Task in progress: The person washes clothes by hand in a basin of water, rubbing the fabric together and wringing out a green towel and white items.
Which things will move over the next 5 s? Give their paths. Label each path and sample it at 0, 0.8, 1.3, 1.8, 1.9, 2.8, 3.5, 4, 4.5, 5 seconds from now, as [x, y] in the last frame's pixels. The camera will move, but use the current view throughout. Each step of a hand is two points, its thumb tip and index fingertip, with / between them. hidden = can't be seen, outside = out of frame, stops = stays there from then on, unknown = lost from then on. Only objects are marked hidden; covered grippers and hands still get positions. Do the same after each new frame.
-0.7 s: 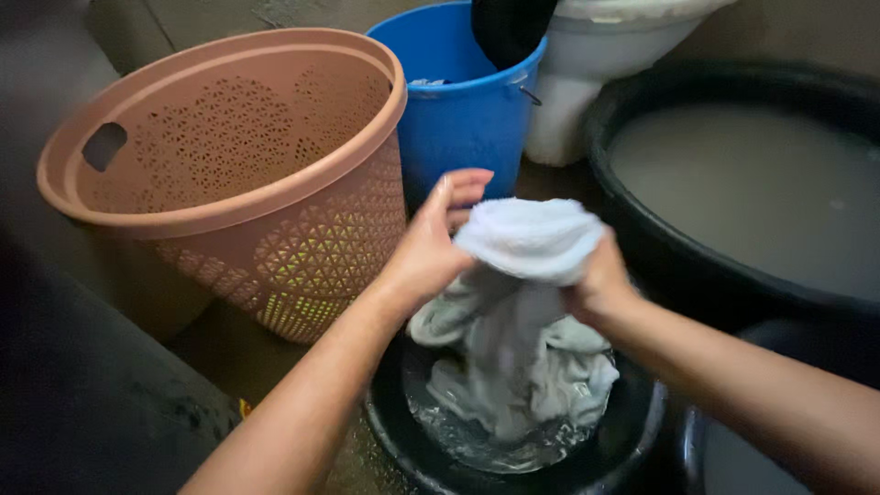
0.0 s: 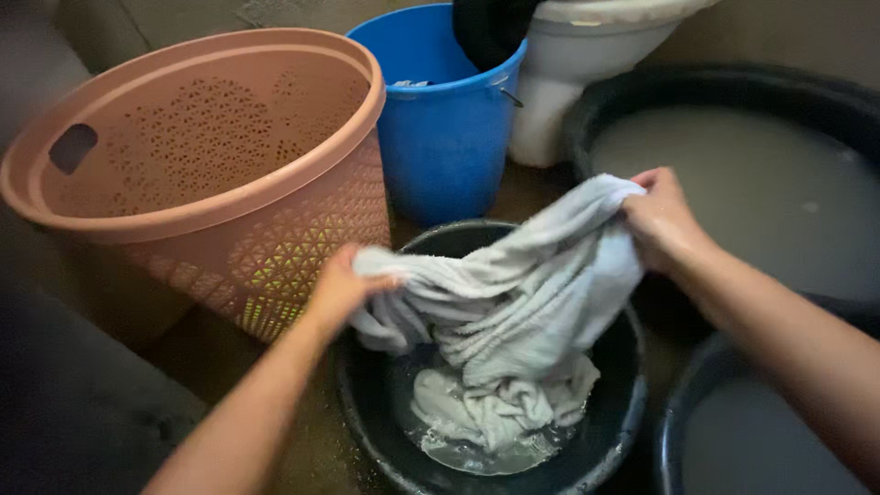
wet white towel: [516, 309] [492, 347] [450, 325] [448, 319] [447, 310] [491, 294] [499, 276] [494, 281] [511, 314] [491, 303]
left hand: [396, 279]/[380, 257] [439, 268]/[438, 254] [444, 242]/[419, 246] [356, 308]/[351, 300] [373, 297]/[368, 295] [499, 222]/[497, 205] [463, 134]/[444, 109] [487, 159]/[483, 158] [545, 239]/[558, 192] [510, 185]/[503, 183]
right hand: [611, 192]/[627, 179] [487, 255]/[484, 238] [438, 278]/[448, 270] [471, 227]/[486, 232] [481, 217]/[492, 227] [497, 197]/[498, 202] [576, 196]/[572, 209] [542, 273]/[548, 243] [543, 219]/[545, 208] [527, 296]/[509, 271]

